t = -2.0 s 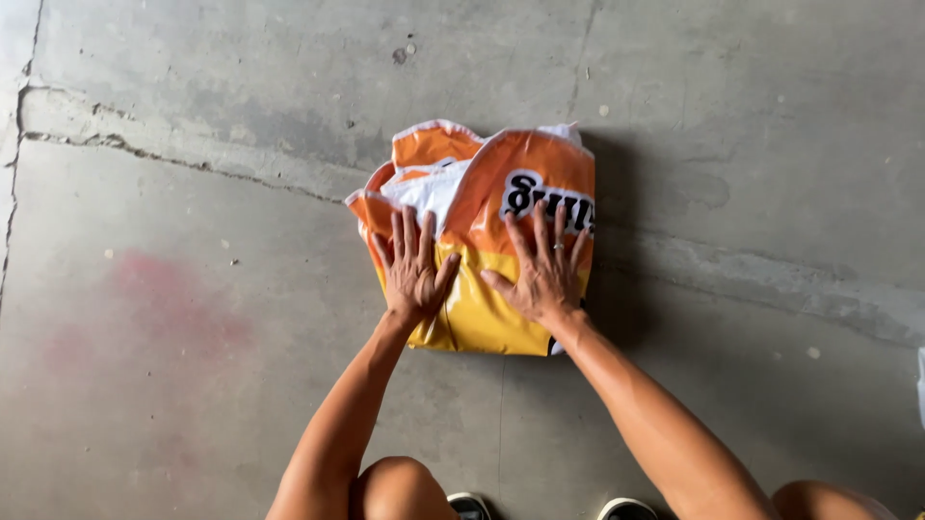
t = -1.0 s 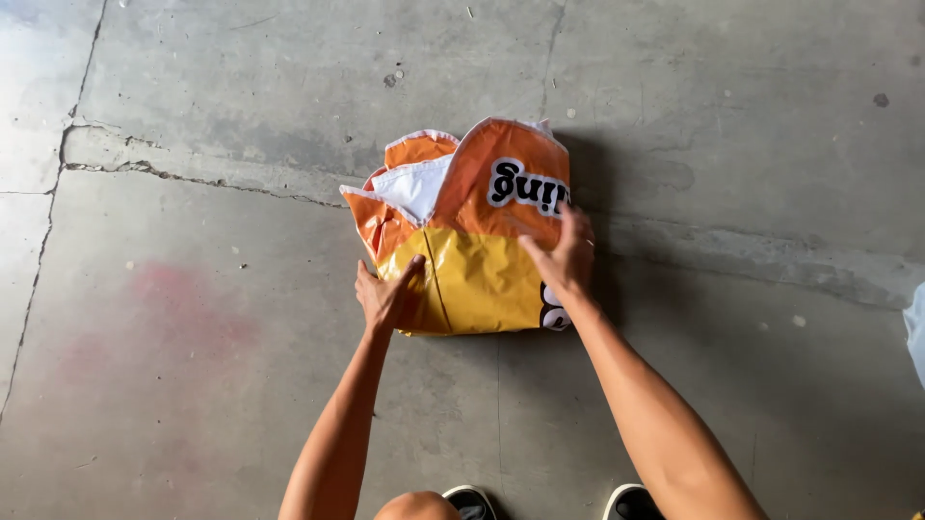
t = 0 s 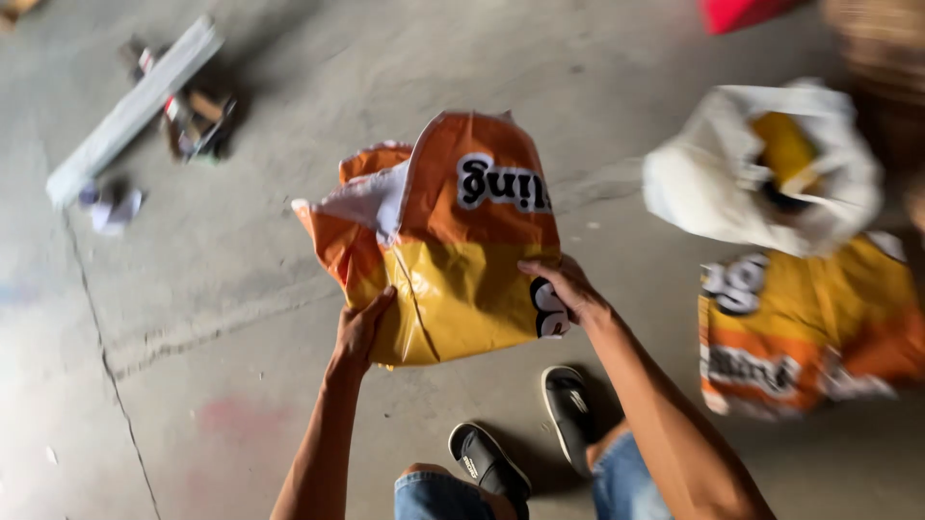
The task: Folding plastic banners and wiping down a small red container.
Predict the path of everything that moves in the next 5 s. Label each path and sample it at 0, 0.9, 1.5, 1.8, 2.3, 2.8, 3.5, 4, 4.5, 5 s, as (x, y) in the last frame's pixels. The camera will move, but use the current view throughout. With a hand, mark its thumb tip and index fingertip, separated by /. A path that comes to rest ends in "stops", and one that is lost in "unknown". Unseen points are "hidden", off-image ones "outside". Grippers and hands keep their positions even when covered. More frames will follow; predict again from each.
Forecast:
orange and yellow banner, squarish fold: (445, 243) outside outside outside outside outside outside outside outside outside
left hand: (391, 292)/(397, 291) outside outside unknown
right hand: (527, 265)/(525, 264) outside unknown

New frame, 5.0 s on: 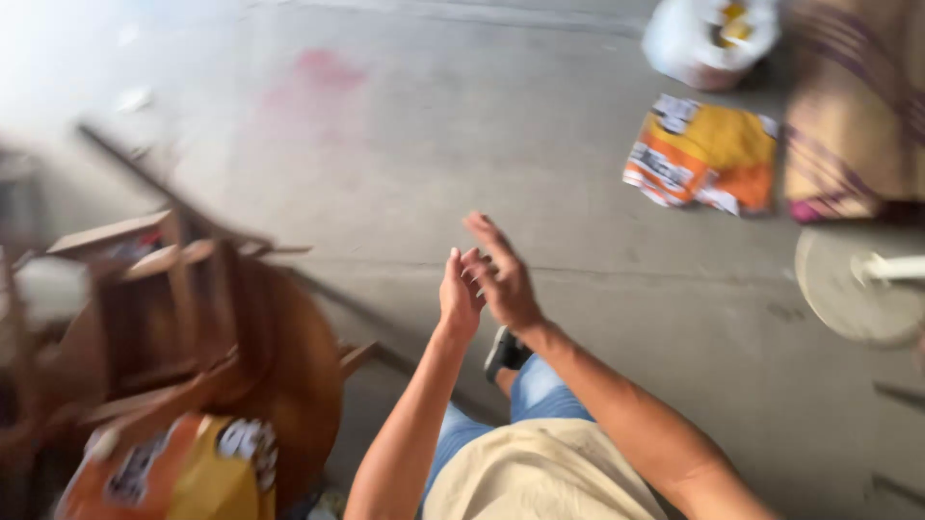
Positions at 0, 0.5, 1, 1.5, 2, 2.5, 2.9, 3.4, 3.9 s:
yellow and orange banner, long fold: (702, 155) (702, 155) (702, 155) (702, 155) (702, 155) (702, 155) (703, 106) (715, 85) (708, 63)
left hand: (457, 253)/(478, 247) (656, 157)/(678, 157) (687, 140)/(726, 163) (669, 131)/(670, 152) (649, 158)/(641, 166) (643, 157)/(638, 161) (646, 164)/(633, 163) (676, 131)/(690, 98) (654, 116)/(657, 104)
right hand: (473, 255)/(468, 225) (662, 193)/(629, 196) (716, 170)/(741, 148) (700, 199)/(717, 203) (705, 160)/(732, 160) (709, 148)/(739, 146) (727, 145)/(728, 143) (717, 149)/(719, 143) (706, 127)/(717, 109)

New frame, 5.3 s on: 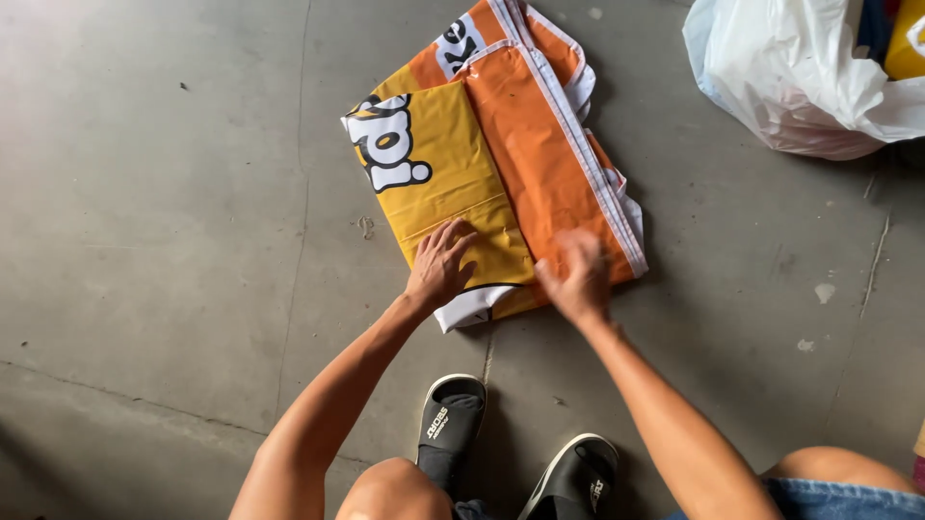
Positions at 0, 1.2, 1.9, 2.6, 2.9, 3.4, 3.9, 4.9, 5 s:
yellow and orange banner, long fold: (491, 166) (456, 158) (455, 176) (452, 177) (445, 170) (526, 139) (559, 180) hidden hidden
left hand: (472, 267)/(474, 235) (447, 194)/(439, 188) (457, 208)/(441, 211) (434, 224)/(410, 227) (432, 224)/(413, 213) (548, 219)/(528, 158) (508, 233)/(486, 188) unknown
right hand: (537, 264)/(557, 235) (444, 265)/(469, 210) (430, 167)/(437, 121) (404, 219)/(422, 133) (387, 198)/(453, 126) (531, 116)/(542, 128) (638, 162)/(625, 166) unknown

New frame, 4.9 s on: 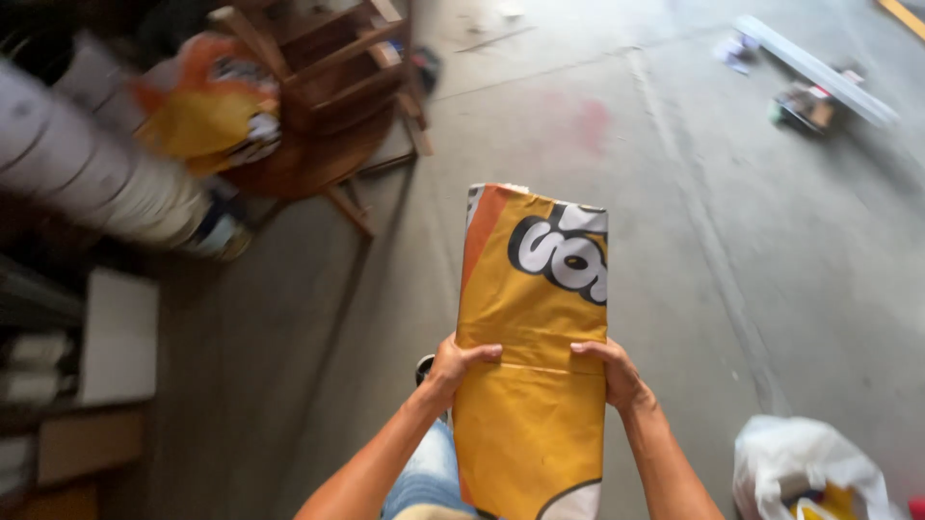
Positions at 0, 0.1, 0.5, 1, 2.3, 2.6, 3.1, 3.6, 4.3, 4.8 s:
yellow and orange banner, long fold: (532, 354) (473, 334) (294, 250) (180, 160) (143, 129) (145, 125) (177, 139) (199, 159) hidden hidden
left hand: (500, 346)/(491, 330) (441, 331)/(440, 323) (282, 271)/(292, 273) (167, 188)/(180, 193) (148, 155)/(154, 169) (158, 152)/(154, 175) (182, 159)/(155, 168) (283, 235)/(283, 214) (482, 504)/(504, 485) outside
right hand: (575, 344)/(560, 327) (520, 315)/(508, 303) (331, 219)/(326, 219) (216, 133)/(216, 146) (166, 109)/(179, 84) (183, 117)/(187, 89) (221, 139)/(230, 108) (304, 251)/(336, 237) outside outside

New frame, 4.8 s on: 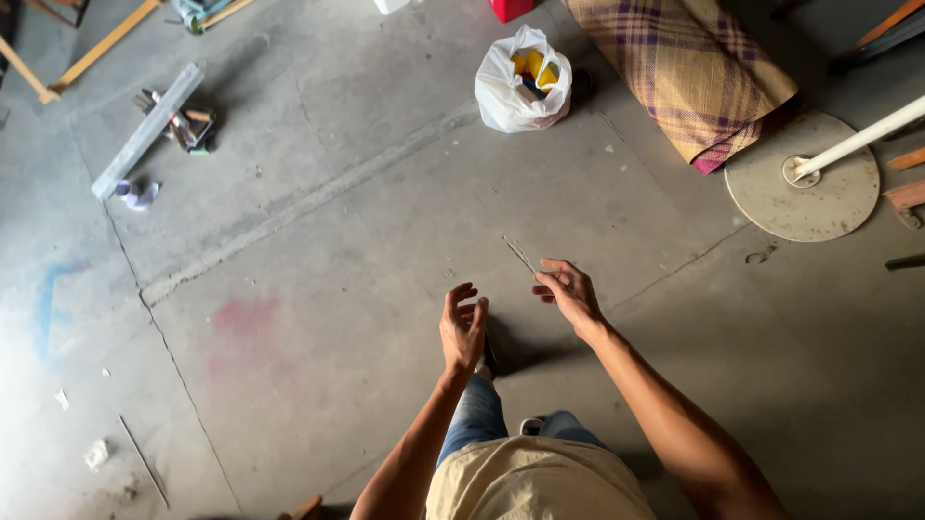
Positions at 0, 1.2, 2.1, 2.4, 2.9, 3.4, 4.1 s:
small red container with grey strap: (512, 7) (512, 7) (512, 7) (512, 7) outside outside outside
left hand: (482, 299)/(468, 284) (450, 101)/(438, 93) (430, 8)/(425, 3) (442, 3)/(436, 1) outside outside outside
right hand: (543, 274)/(544, 261) (529, 90)/(532, 91) (485, 35)/(497, 37) outside outside outside outside

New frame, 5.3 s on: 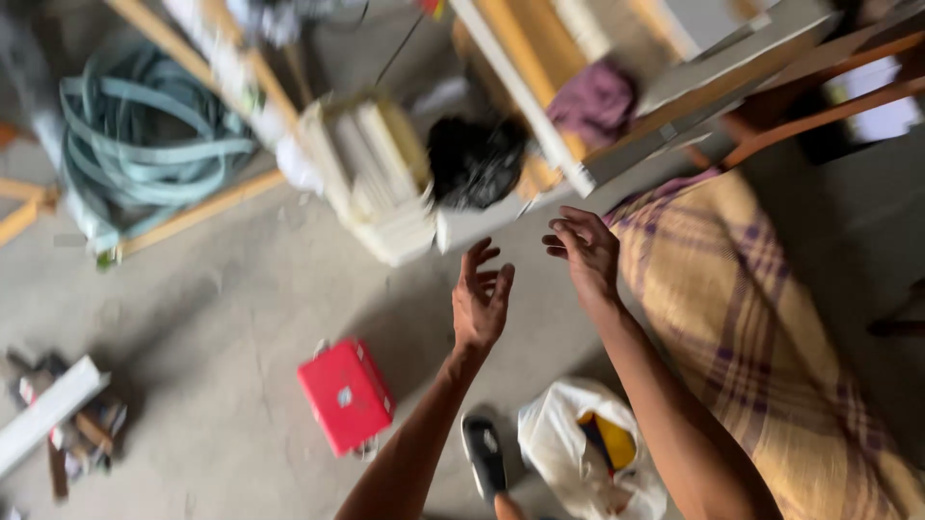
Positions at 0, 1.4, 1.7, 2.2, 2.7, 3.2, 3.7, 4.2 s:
small red container with grey strap: (345, 396) (345, 396) (322, 283) (306, 298) (306, 305) (305, 304) (301, 306) (309, 302)
purple cloth: (593, 101) (436, 348) (374, 303) (369, 296) (357, 276) (362, 245) (360, 254) (368, 257)
left hand: (510, 266)/(486, 239) (420, 348)/(434, 348) (383, 332)/(356, 329) (374, 331)/(347, 321) (377, 329)/(351, 322) (375, 327)/(349, 321) stops
right hand: (556, 225)/(559, 208) (430, 333)/(430, 322) (378, 312)/(375, 292) (372, 323)/(355, 310) (355, 280)/(351, 274) (342, 249)/(347, 246) (355, 265)/(352, 250) (359, 265)/(365, 258)

